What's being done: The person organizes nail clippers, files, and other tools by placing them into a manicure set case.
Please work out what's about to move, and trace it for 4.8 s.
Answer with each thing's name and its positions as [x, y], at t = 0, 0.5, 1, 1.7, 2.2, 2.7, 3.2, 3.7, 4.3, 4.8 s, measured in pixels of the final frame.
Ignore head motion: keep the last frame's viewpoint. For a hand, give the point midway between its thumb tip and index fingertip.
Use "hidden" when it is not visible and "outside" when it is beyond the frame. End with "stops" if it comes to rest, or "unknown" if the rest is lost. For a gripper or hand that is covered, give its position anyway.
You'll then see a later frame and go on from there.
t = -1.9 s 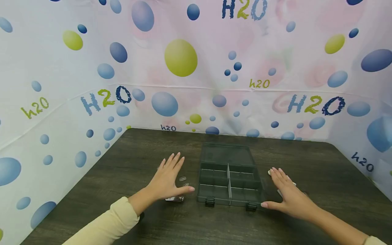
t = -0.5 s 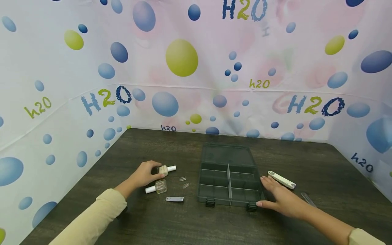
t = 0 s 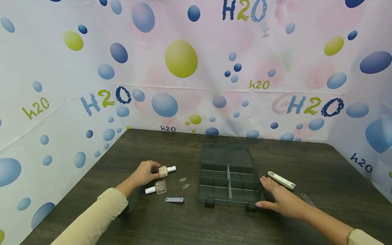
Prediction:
beige nail polish bottle with white cap: [166, 170] [166, 171] [169, 169] [182, 167] [194, 168] [203, 168] [211, 171] stops
left hand: [160, 173] [160, 173] [163, 170] [175, 167] [187, 167] [198, 167] [208, 169] [209, 172] [208, 172] [205, 167]

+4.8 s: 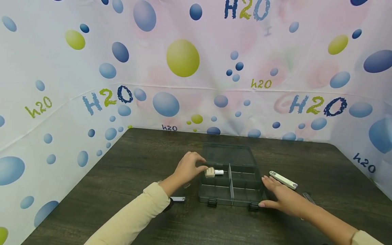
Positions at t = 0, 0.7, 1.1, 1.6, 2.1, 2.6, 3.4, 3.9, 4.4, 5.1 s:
clear nail polish bottle with white cap: [160, 187] [160, 187] [160, 187] [160, 187] [160, 189] [159, 188] [165, 184] [175, 177] [189, 172] [205, 169]
left hand: [207, 167] [188, 169] [175, 172] [162, 179] [155, 191] [153, 191] [158, 183] [168, 177] [182, 173] [200, 169]

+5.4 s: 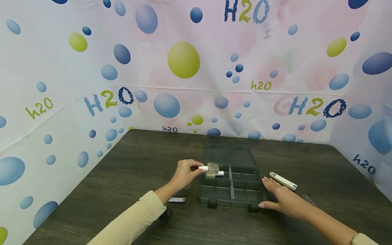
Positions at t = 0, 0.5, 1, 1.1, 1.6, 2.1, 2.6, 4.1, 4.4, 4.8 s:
clear nail polish bottle with white cap: [210, 168] [218, 172] [219, 176] stops
left hand: [205, 170] [213, 172] [216, 176] [215, 176] [213, 177] [210, 170] [197, 171] [181, 182] [182, 181] [185, 177]

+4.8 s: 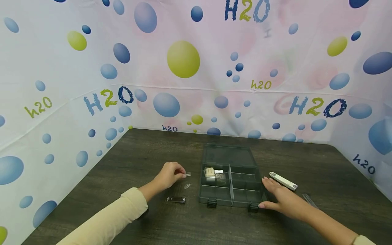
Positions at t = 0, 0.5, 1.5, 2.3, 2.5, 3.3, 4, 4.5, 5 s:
clear artificial nail tip: [187, 174] [200, 175] [226, 190] [222, 196] stops
left hand: [185, 176] [198, 177] [224, 192] [220, 197] [220, 196] [219, 179] [194, 182] [187, 188] [186, 189]

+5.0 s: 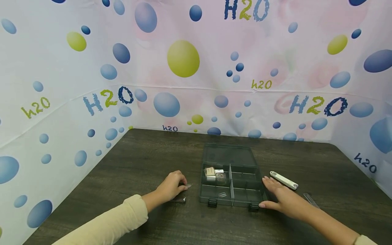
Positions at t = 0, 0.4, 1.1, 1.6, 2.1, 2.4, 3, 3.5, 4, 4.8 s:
clear artificial nail tip: [188, 186] [189, 187] [189, 183] [196, 182] [208, 183] [214, 186] [213, 194] stops
left hand: [187, 189] [187, 189] [188, 185] [194, 185] [206, 186] [212, 188] [212, 194] [214, 188] [204, 181] [184, 194]

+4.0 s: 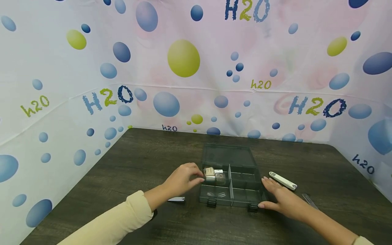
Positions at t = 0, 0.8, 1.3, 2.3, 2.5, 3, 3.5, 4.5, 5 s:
small silver nail clipper: [176, 199] [176, 199] [178, 199] [178, 198] [179, 198] [183, 194] [193, 188] [215, 181] [228, 183]
left hand: [203, 181] [183, 193] [178, 201] [175, 200] [176, 199] [179, 196] [188, 191] [211, 183] [222, 186]

